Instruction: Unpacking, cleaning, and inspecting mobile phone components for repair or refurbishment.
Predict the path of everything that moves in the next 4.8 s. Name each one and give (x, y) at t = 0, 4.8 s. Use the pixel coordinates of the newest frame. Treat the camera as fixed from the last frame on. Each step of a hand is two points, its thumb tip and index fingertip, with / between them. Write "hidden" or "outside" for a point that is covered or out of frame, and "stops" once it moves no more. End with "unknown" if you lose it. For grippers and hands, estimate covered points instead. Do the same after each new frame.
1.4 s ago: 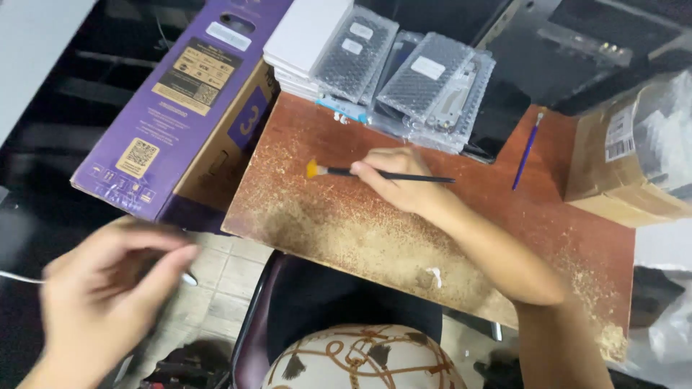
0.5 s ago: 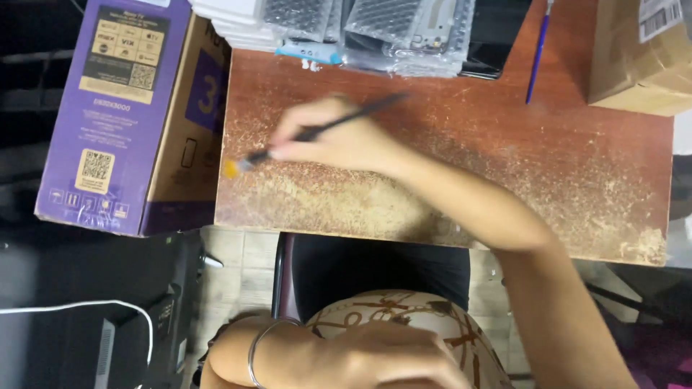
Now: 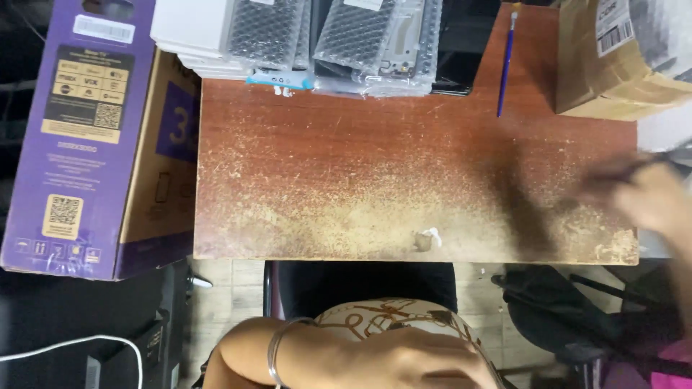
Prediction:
black-handled brush with yellow bristles: (633, 170) (501, 203)
right hand: (560, 205)/(589, 209) (470, 192)/(478, 185)

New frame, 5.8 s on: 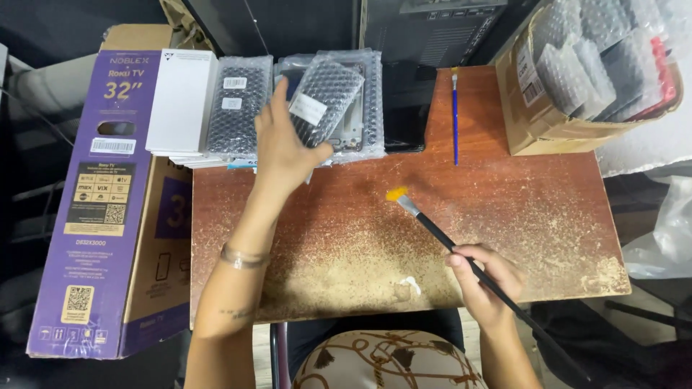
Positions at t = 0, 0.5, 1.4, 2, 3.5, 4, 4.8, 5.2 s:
black-handled brush with yellow bristles: (476, 270) (477, 263) (497, 258) (499, 261) (407, 227) (414, 312) (456, 330) (435, 334)
phone screen with flex cable: (408, 110) (408, 110) (408, 110) (408, 110) (324, 249) (333, 248) (348, 251) (339, 236)
bubble-wrapped part with white label: (322, 103) (332, 95) (296, 84) (294, 120) (294, 120) (294, 120) hidden hidden
plain bubble-wrapped part: hidden (354, 85) (353, 123) stops
left hand: (328, 145)/(279, 77) (370, 113)/(327, 74) (331, 111)/(297, 74) (426, 150)/(426, 109) (290, 267)/(327, 238) (297, 265)/(340, 243) (308, 264)/(347, 245) (309, 254)/(347, 228)
right hand: (451, 257)/(457, 253) (458, 251)/(456, 243) (481, 240)/(471, 230) (477, 243)/(471, 234) (404, 236)/(397, 218) (410, 314)/(393, 300) (466, 322)/(447, 311) (436, 335)/(424, 328)

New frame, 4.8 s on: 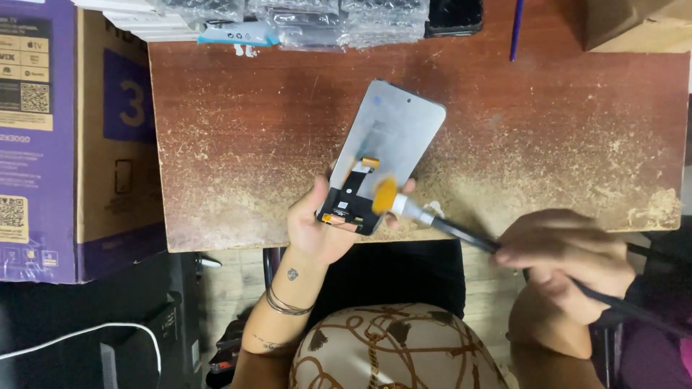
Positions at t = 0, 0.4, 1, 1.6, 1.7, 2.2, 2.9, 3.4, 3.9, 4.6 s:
black-handled brush with yellow bristles: (530, 265) (502, 269) (484, 286) (472, 262) (473, 276) (478, 259) (485, 257) (486, 233) (419, 260) (556, 139)
phone screen with flex cable: (381, 158) (372, 134) (382, 132) (360, 149) (362, 145) (373, 149) (383, 171) (361, 235) (338, 301) (429, 188)
left hand: (323, 174)/(375, 151) (326, 160)/(376, 127) (321, 157)/(375, 125) (311, 170)/(388, 164) (323, 166)/(401, 140) (330, 157)/(383, 131) (336, 179)/(364, 137) (390, 305)/(430, 300) (488, 303)/(510, 286) (357, 154)/(436, 165)
right hand: (548, 256)/(516, 241) (510, 271)/(482, 260) (495, 293)/(468, 276) (474, 268)/(443, 252) (462, 276)/(435, 261) (463, 254)/(439, 240) (489, 263)/(464, 245) (489, 247)/(475, 226) (423, 290)/(418, 282) (480, 139)/(501, 132)

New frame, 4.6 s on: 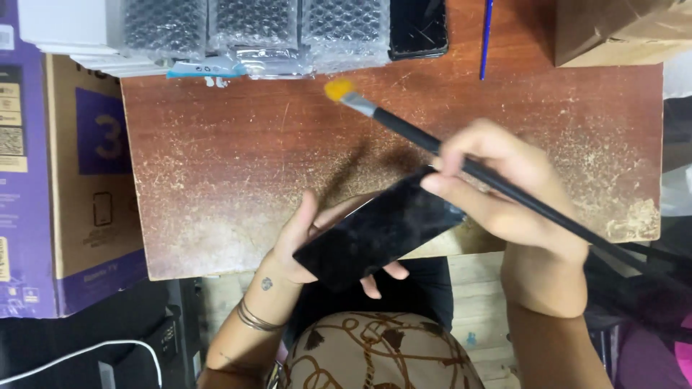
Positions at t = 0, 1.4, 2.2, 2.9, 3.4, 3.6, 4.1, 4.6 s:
black-handled brush with yellow bristles: (497, 184) (399, 296) (400, 322) (372, 337) (391, 342) (409, 355) (420, 349) (414, 356)
phone screen with flex cable: (381, 229) (334, 233) (322, 224) (264, 192) (295, 217) (279, 206) (318, 215) (328, 207)
left hand: (314, 193)/(399, 197) (293, 242)/(349, 195) (280, 236)/(327, 188) (219, 206)/(274, 144) (248, 229)/(319, 172) (231, 216)/(291, 158) (274, 214)/(342, 178) (284, 212)/(344, 167)
right hand: (428, 182)/(445, 176) (384, 278)/(389, 243) (391, 309)/(385, 281) (361, 309)/(350, 306) (370, 316)/(357, 295) (376, 331)/(361, 333) (368, 316)/(377, 302) (361, 313)/(360, 302)

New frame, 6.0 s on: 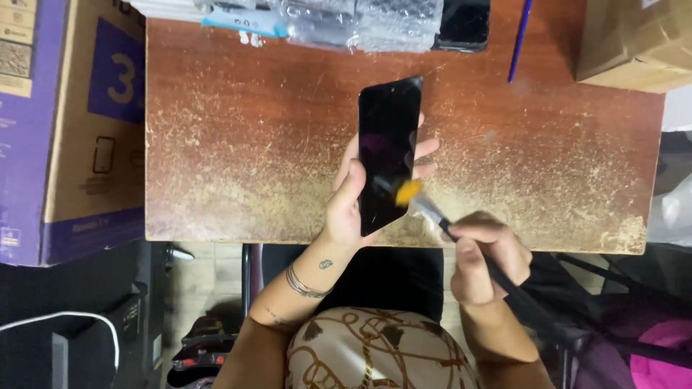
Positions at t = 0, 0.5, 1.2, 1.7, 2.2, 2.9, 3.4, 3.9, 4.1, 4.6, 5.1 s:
black-handled brush with yellow bristles: (503, 283) (497, 306) (498, 302) (493, 289) (483, 301) (516, 312) (519, 313) (503, 253) (508, 262) (533, 262) (553, 268)
phone screen with flex cable: (388, 153) (376, 154) (360, 152) (381, 160) (382, 160) (399, 169) (391, 171) (404, 197) (396, 191) (401, 188) (391, 190)
left hand: (359, 169)/(392, 123) (335, 168)/(398, 117) (319, 163)/(385, 114) (339, 172)/(405, 122) (332, 164)/(414, 129) (359, 164)/(433, 145) (349, 168)/(424, 147) (361, 177)/(418, 170) (356, 173)/(425, 170) (365, 180)/(411, 173) (349, 178)/(418, 169)
right hand: (461, 249)/(441, 247) (456, 269)/(438, 263) (445, 268)/(424, 264) (448, 257)/(434, 253) (430, 241)/(418, 236) (443, 241)/(428, 244) (449, 240)/(431, 237) (463, 189)/(456, 164) (468, 211)/(455, 189) (487, 207)/(451, 215) (511, 205)/(472, 209)

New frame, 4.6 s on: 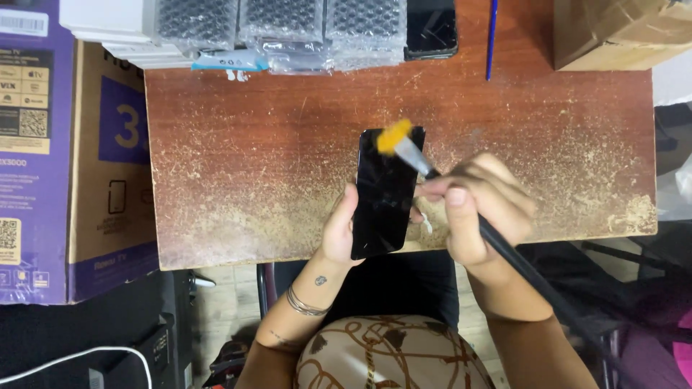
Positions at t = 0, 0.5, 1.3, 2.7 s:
black-handled brush with yellow bristles: (503, 249) (524, 252) (499, 229) (474, 286)
phone screen with flex cable: (387, 193) (373, 196) (361, 206) (344, 187)
left hand: (353, 190)/(395, 178) (333, 190)/(396, 174) (318, 193)/(371, 168) (309, 213)/(385, 174)
right hand: (452, 201)/(425, 213) (475, 196)/(444, 205) (450, 174)/(448, 141) (417, 269)/(393, 256)

